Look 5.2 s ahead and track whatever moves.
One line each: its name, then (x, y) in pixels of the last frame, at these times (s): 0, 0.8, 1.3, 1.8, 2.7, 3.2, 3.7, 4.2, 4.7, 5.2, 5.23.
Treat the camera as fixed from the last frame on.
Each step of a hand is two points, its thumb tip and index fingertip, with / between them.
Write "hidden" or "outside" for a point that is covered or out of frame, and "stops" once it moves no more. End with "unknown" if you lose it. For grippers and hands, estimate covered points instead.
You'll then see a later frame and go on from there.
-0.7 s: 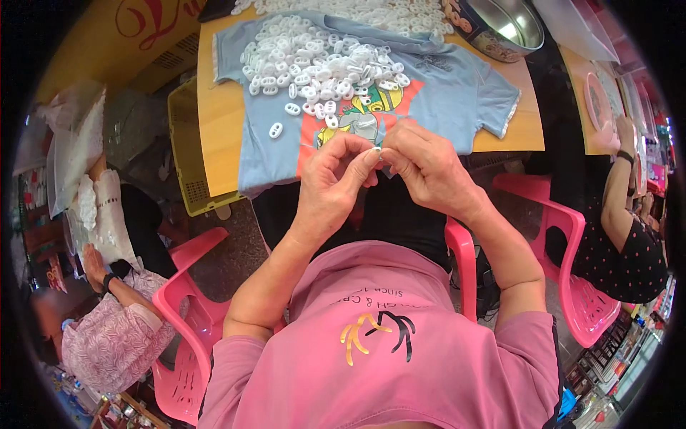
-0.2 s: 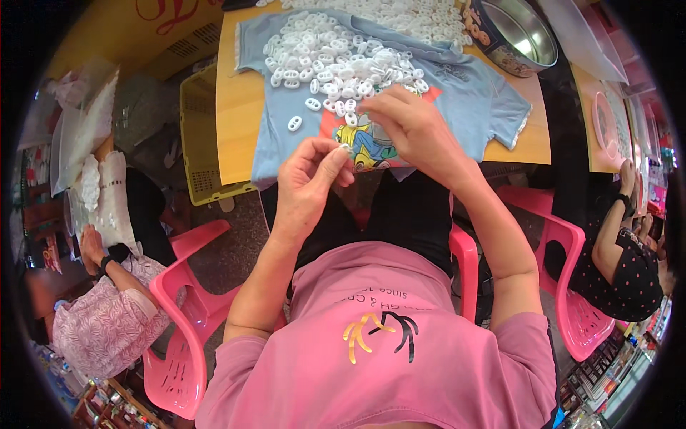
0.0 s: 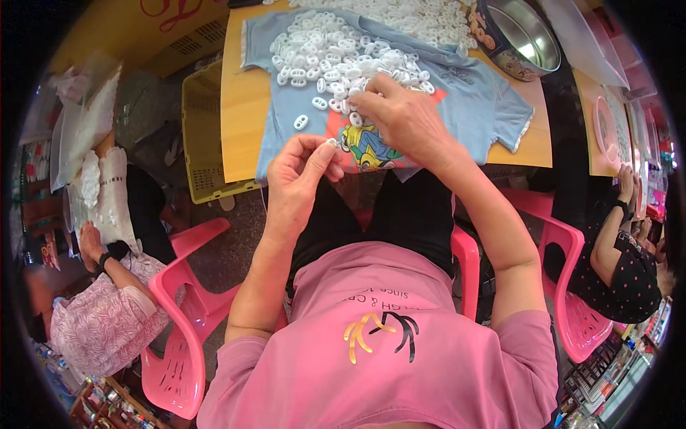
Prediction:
small white plastic cord-lock plunger: (332, 143) (381, 132) (386, 124) (394, 119) (392, 116) (394, 118) (397, 126) (385, 134) (341, 120) hidden hidden
white oval plastic cord-lock shell: hidden (397, 113) (401, 109) (410, 112) (403, 113) (398, 115) (401, 120) (386, 132) (343, 120) hidden hidden
left hand: (328, 146)/(332, 146) (379, 139)/(382, 131) (384, 131)/(388, 125) (391, 122)/(390, 121) (391, 121)/(388, 122) (390, 122)/(388, 126) (382, 121)/(393, 114) (381, 139)/(407, 129) (341, 125)/(362, 110) (196, 120)/(181, 113) (196, 121)/(180, 114)
right hand: (370, 111)/(359, 101) (408, 109)/(396, 104) (412, 113)/(401, 111) (425, 113)/(409, 103) (412, 120)/(405, 105) (406, 125)/(401, 112) (415, 121)/(404, 106) (404, 137)/(414, 89) (392, 134)/(389, 92) (455, 85)/(455, 78) (455, 85)/(455, 78)

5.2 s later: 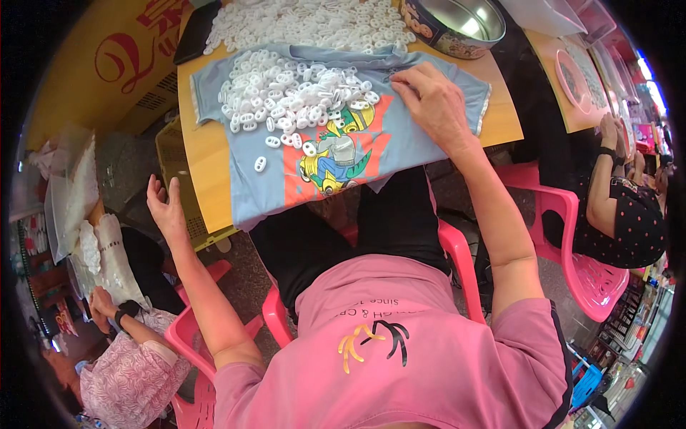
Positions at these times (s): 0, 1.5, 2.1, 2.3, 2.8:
small white plastic cord-lock plunger: hidden (361, 110) (364, 136) (370, 141) (370, 143)
left hand: (173, 177)/(157, 173) (353, 141)/(357, 128) (360, 140)/(360, 135) (366, 144)/(368, 139) (368, 146)/(368, 142)
right hand: (401, 84)/(401, 78) (370, 112)/(369, 106) (398, 119)/(393, 112) (414, 87)/(411, 78) (395, 80)/(397, 74)

